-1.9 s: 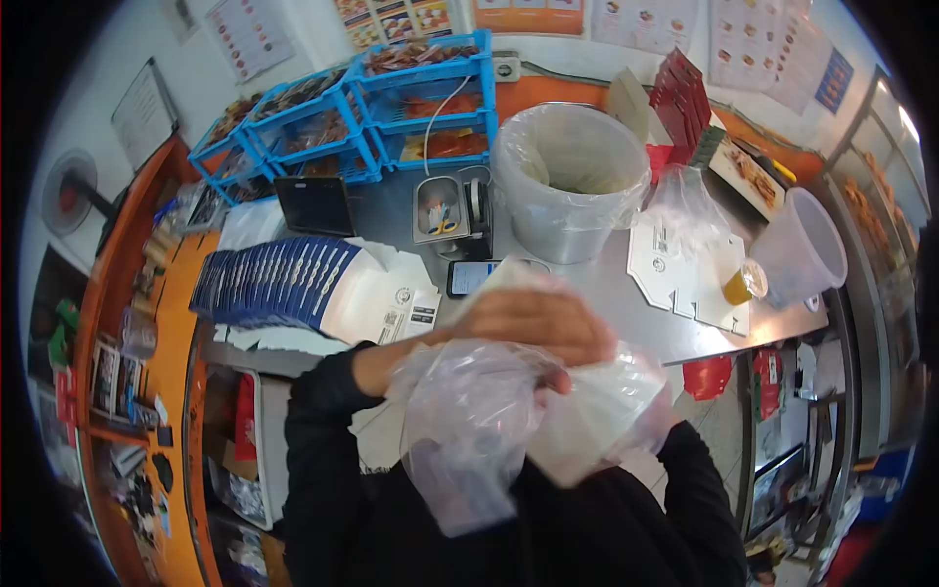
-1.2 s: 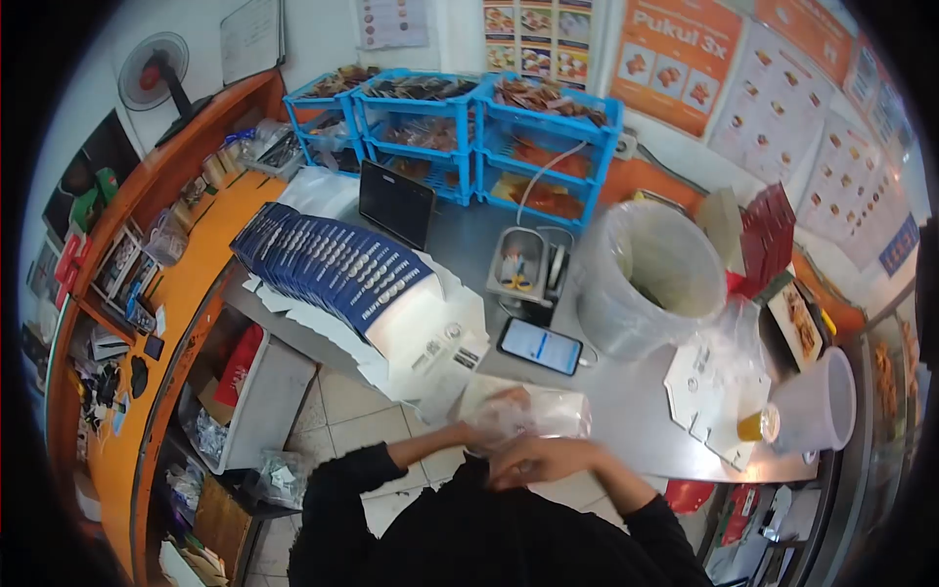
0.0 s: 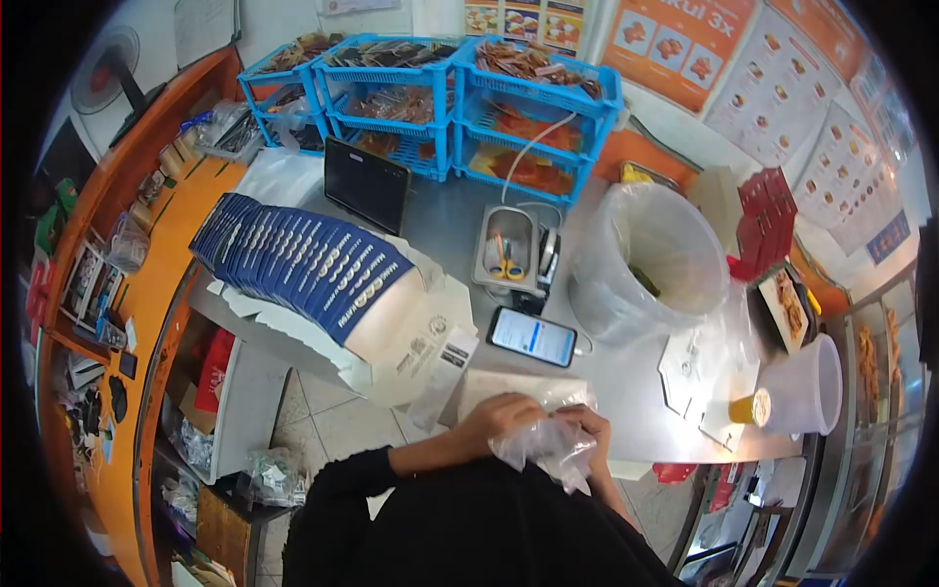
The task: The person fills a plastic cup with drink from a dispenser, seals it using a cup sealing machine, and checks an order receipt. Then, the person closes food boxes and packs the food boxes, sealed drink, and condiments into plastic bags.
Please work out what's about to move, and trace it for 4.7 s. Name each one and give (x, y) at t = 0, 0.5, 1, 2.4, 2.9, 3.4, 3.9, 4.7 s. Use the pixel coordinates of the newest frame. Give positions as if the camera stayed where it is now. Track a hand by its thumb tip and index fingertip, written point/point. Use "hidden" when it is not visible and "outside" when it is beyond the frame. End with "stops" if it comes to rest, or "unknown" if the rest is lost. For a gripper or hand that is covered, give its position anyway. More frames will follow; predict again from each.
left hand: (531, 428)/(541, 416) (528, 408)/(526, 401) (526, 401)/(527, 400) (538, 425)/(531, 409) (339, 464)/(340, 443) (187, 330)/(181, 318) (182, 276)/(182, 263) (179, 244)/(181, 241)
right hand: (558, 422)/(557, 418) (546, 436)/(549, 431) (515, 441)/(516, 437) (553, 411)/(555, 402) (576, 375)/(576, 374) (241, 201)/(246, 200) (216, 141)/(221, 137) (228, 114)/(230, 115)

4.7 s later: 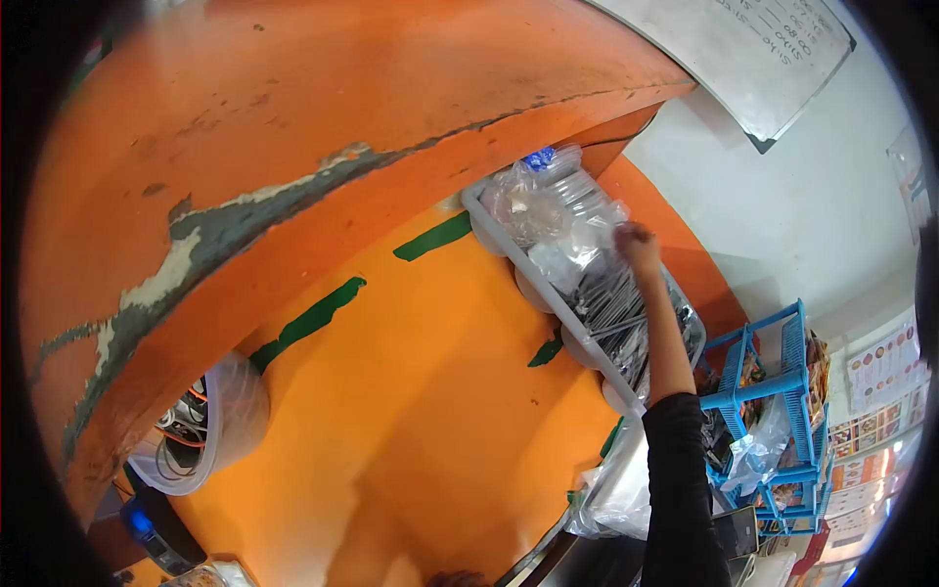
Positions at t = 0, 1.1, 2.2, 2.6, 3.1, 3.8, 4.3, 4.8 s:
small clear plastic bag: (599, 227) outside hidden hidden hidden hidden hidden outside
left hand: (492, 570)/(483, 555) outside unknown
right hand: (616, 233)/(612, 233) outside unknown

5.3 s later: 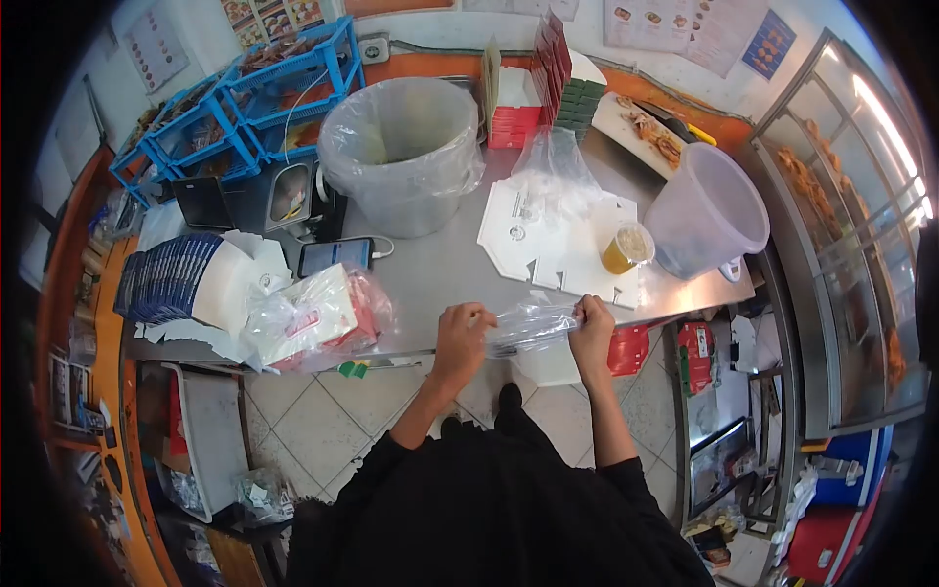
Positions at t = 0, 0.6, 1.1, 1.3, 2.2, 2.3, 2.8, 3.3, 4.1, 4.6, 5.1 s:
sealed cup of yellow drink: (627, 248) (620, 243) (556, 265) (551, 276) (515, 295) (523, 281) (502, 298) (502, 295) (510, 297) stops
small clear plastic bag: (531, 324) (536, 282) (560, 308) (535, 310) (513, 288) (520, 277) (497, 296) (500, 280) (506, 283) (512, 289) (511, 288)
left hand: (480, 332)/(489, 322) (519, 278)/(508, 274) (514, 282)/(525, 279) (504, 303)/(511, 302) (480, 301)/(491, 301) (494, 291)/(504, 290) (489, 269)/(481, 263) (519, 257)/(512, 254) (495, 284)/(497, 285) (505, 288)/(500, 287) (482, 264)/(485, 268)
right hand: (575, 325)/(575, 311) (623, 250)/(638, 242) (575, 271)/(578, 243) (561, 295)/(572, 270) (530, 333)/(524, 291) (535, 331)/(523, 286) (592, 248)/(579, 241) (517, 241)/(503, 229) (496, 251)/(490, 267) (514, 258)/(499, 248) (507, 261)/(508, 263)

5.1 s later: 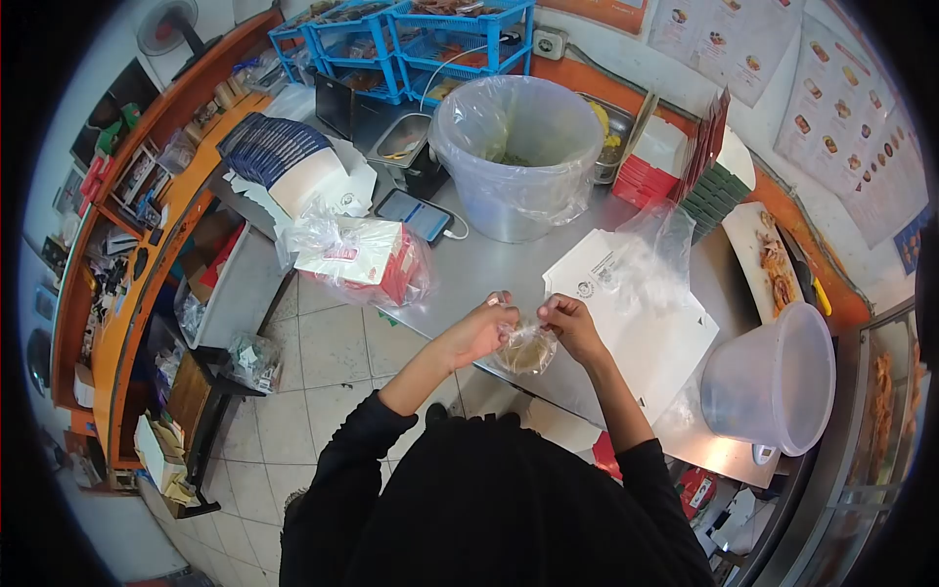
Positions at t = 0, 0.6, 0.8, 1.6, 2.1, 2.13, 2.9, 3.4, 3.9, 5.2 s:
food boxes in clear plastic bag: (362, 257) (362, 257) (362, 257) (360, 257) (345, 257) (345, 257) (349, 256) (355, 227) (378, 252) (369, 242)
sealed cup of yellow drink: (525, 348) (525, 348) (525, 348) (412, 220) (347, 176) (346, 176) (347, 177) (346, 165) (382, 186) (369, 179)
small clear plastic bag: (525, 339) (522, 335) (521, 337) (403, 209) (327, 175) (327, 174) (329, 167) (331, 149) (365, 171) (346, 161)
thin white cable tie: hidden hidden hidden hidden hidden hidden hidden hidden (405, 125) (367, 152)
left hand: (509, 301)/(511, 306) (515, 313)/(509, 308) (527, 321)/(518, 310) (308, 224)/(308, 211) (320, 204)/(323, 186) (320, 201)/(322, 184) (316, 195)/(327, 187) (324, 157)/(316, 169) (350, 186)/(355, 189) (344, 168)/(353, 167)
right hand: (540, 312)/(542, 314) (548, 307)/(538, 298) (525, 327)/(523, 309) (420, 186)/(419, 188) (314, 198)/(323, 170) (315, 199)/(323, 174) (321, 193)/(322, 183) (399, 133)/(403, 134) (404, 121)/(407, 122) (375, 153)/(375, 147)

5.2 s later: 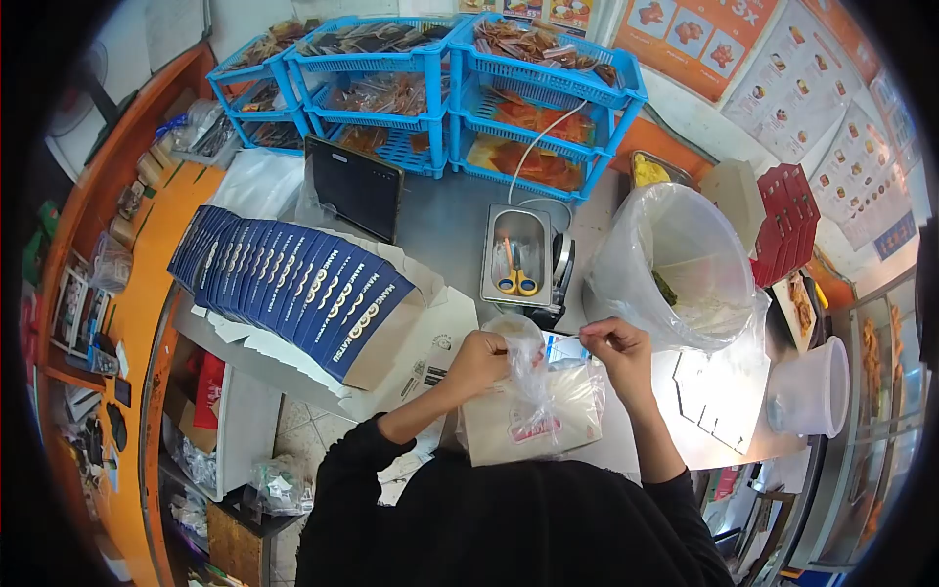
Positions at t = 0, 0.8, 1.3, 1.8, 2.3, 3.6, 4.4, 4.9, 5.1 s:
food boxes in clear plastic bag: (533, 414) (523, 420) (519, 426) (521, 423) (522, 419) (430, 399) (420, 409) stops
sealed cup of yellow drink: (512, 338) (435, 324) stops
small clear plastic bag: (515, 342) (484, 337) (475, 338) (475, 337) (470, 337) hidden (445, 317) stops
white order receipt: (427, 384) (427, 384) (427, 384) (427, 384) (427, 384) (400, 485) (471, 405) (479, 411) (483, 411)
thin white cable tie: (568, 336) (497, 358) (499, 356) (500, 356) (507, 361) hidden hidden hidden hidden
left hand: (524, 358)/(529, 349) (483, 355)/(476, 347) (492, 364)/(490, 353) (495, 365)/(495, 351) (504, 367)/(507, 362) (424, 502)/(396, 474) (464, 404)/(471, 382) (477, 438)/(484, 409) (480, 440)/(486, 411)
right hand: (587, 340)/(584, 331) (497, 371)/(511, 338) (511, 368)/(541, 321) (505, 364)/(511, 332) (523, 362)/(521, 355) (423, 387)/(433, 378) (557, 320)/(549, 333) (521, 356)/(513, 356) (475, 383)/(482, 348)

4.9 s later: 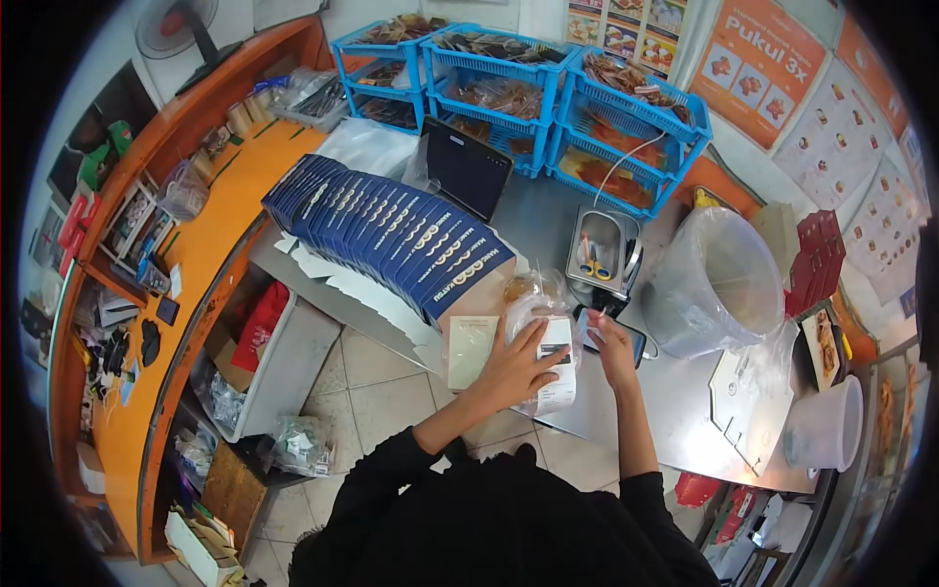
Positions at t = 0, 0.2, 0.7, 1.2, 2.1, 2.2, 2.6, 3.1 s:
white order receipt: (555, 362) (556, 368) (560, 369) (556, 374) (552, 391) (549, 393) (554, 395) (555, 398)
left hand: (555, 378)/(566, 353) (556, 382)/(566, 356) (550, 415)/(551, 391) (541, 422)/(530, 412) (530, 439)/(531, 442) (529, 438)/(530, 442) (540, 445)/(544, 450) (534, 413)/(523, 389)
right hand: (597, 320)/(588, 323) (558, 334)/(568, 306) (606, 309)/(621, 294) (615, 311)/(609, 326) (616, 316)/(610, 330) (620, 321)/(610, 330) (565, 456)/(558, 471) (544, 469)/(538, 480)

